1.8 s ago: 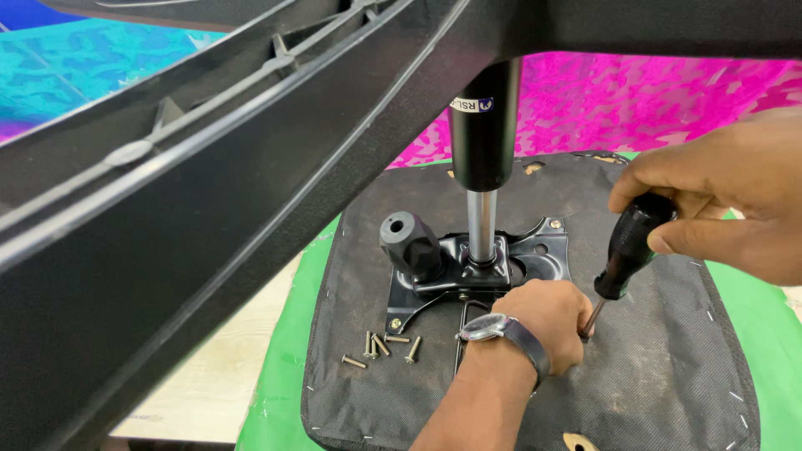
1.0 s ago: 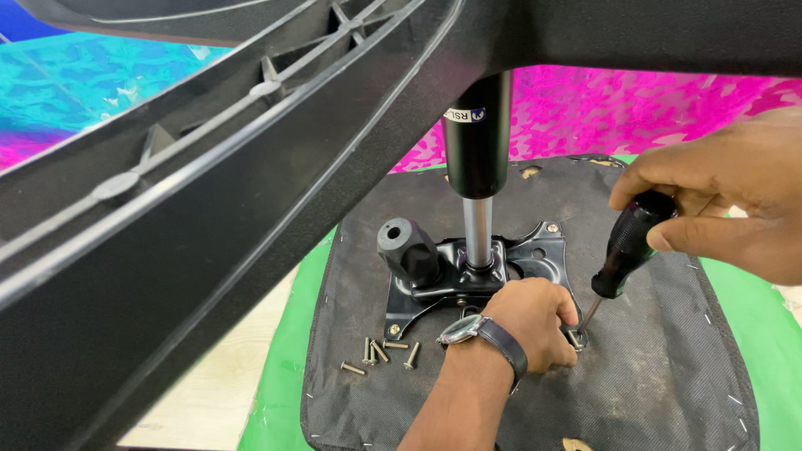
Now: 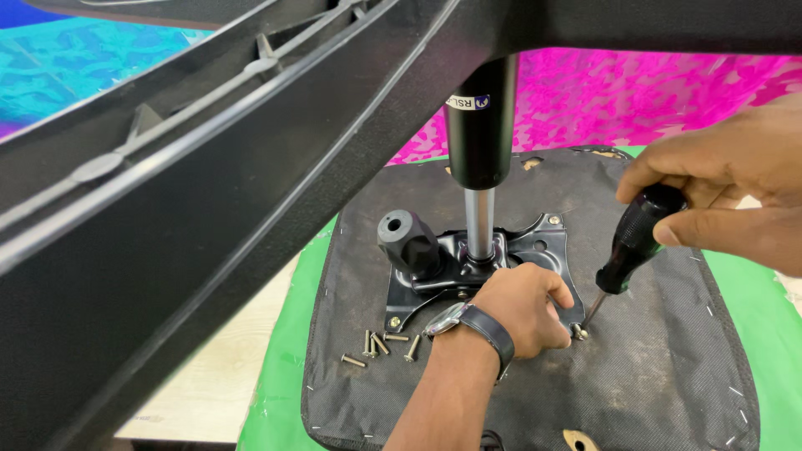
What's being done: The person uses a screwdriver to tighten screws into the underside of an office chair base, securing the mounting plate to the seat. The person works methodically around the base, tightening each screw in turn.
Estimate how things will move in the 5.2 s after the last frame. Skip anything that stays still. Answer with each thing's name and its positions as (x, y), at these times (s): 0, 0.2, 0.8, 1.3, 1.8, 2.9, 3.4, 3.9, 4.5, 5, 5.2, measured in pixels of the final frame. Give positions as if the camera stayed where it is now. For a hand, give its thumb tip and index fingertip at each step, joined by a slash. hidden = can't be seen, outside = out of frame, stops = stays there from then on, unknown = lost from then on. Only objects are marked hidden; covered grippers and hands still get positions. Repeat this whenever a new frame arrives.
black-handled screwdriver: (630, 246) (632, 240) (590, 194) (546, 198) (495, 221) (448, 258) (450, 261) (485, 239) (566, 229) (573, 259) (565, 261)
metal screw: (579, 333) (577, 332) (507, 309) (467, 306) (440, 315) hidden hidden hidden hidden hidden hidden
left hand: (558, 338)/(563, 310) (548, 324)/(552, 297) (515, 282)/(519, 276) (459, 284)/(468, 292) (421, 320)/(431, 314) (415, 339)/(418, 317) (416, 337)/(417, 328) (423, 328)/(426, 318) (451, 305)/(453, 304) (455, 316)/(452, 309) (451, 313)/(448, 311)
right hand: (658, 235)/(638, 197) (655, 226)/(626, 188) (616, 148)/(623, 127) (581, 149)/(580, 127) (516, 182)/(540, 178) (461, 240)/(483, 231) (463, 245)/(480, 242) (501, 218)/(517, 203) (593, 207)/(591, 174) (577, 255)/(583, 225) (569, 274)/(569, 239)

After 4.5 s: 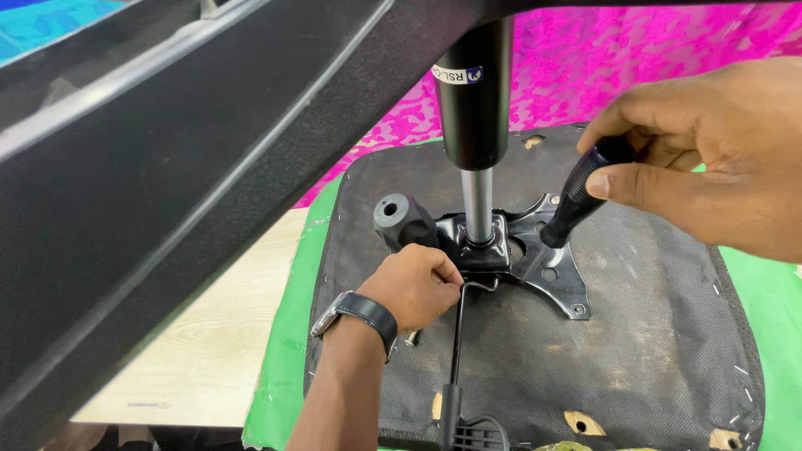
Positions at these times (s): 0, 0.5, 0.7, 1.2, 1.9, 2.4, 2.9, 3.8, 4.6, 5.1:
black-handled screwdriver: (571, 210) (578, 242) (570, 244) (550, 231) (514, 222) (501, 218) (523, 210) (498, 220) (586, 160) (592, 139)
black star chair base with gas cylinder: (303, 81) (303, 81) (303, 81) (303, 81) (303, 81) (303, 81) (303, 81) (303, 81) (342, 64) (335, 57)
left hand: (453, 291)/(455, 290) (457, 303)/(454, 296) (452, 300)/(449, 298) (422, 282)/(395, 262) (425, 267)/(416, 240) (443, 255)/(413, 216) (449, 268)/(442, 233) (430, 238)/(380, 193) (497, 155)/(470, 123) (496, 158)/(479, 130)
right hand: (600, 187)/(598, 153) (582, 237)/(589, 206) (574, 258)/(575, 221) (540, 263)/(549, 253) (485, 259)/(532, 256) (473, 240)/(497, 234) (490, 234)/(523, 239) (473, 243)/(484, 231) (515, 163)/(520, 162) (519, 159)/(510, 118)

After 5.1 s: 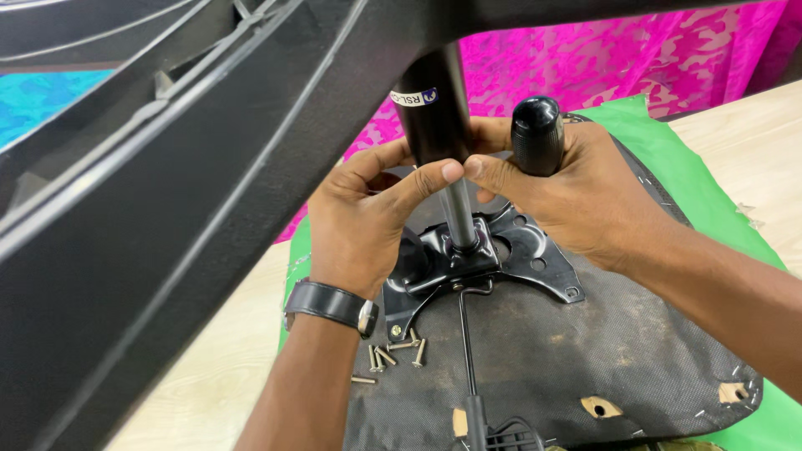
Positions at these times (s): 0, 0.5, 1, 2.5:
black-handled screwdriver: (538, 142) (540, 142) (543, 145) (434, 230)
black star chair base with gas cylinder: (276, 106) (244, 99) (232, 114) (264, 114)
left hand: (453, 174)/(432, 149) (444, 181)/(430, 150) (440, 182)/(431, 148) (394, 348)/(381, 312)
right hand: (475, 171)/(459, 134) (469, 176)/(457, 141) (469, 179)/(458, 141) (404, 228)/(418, 239)

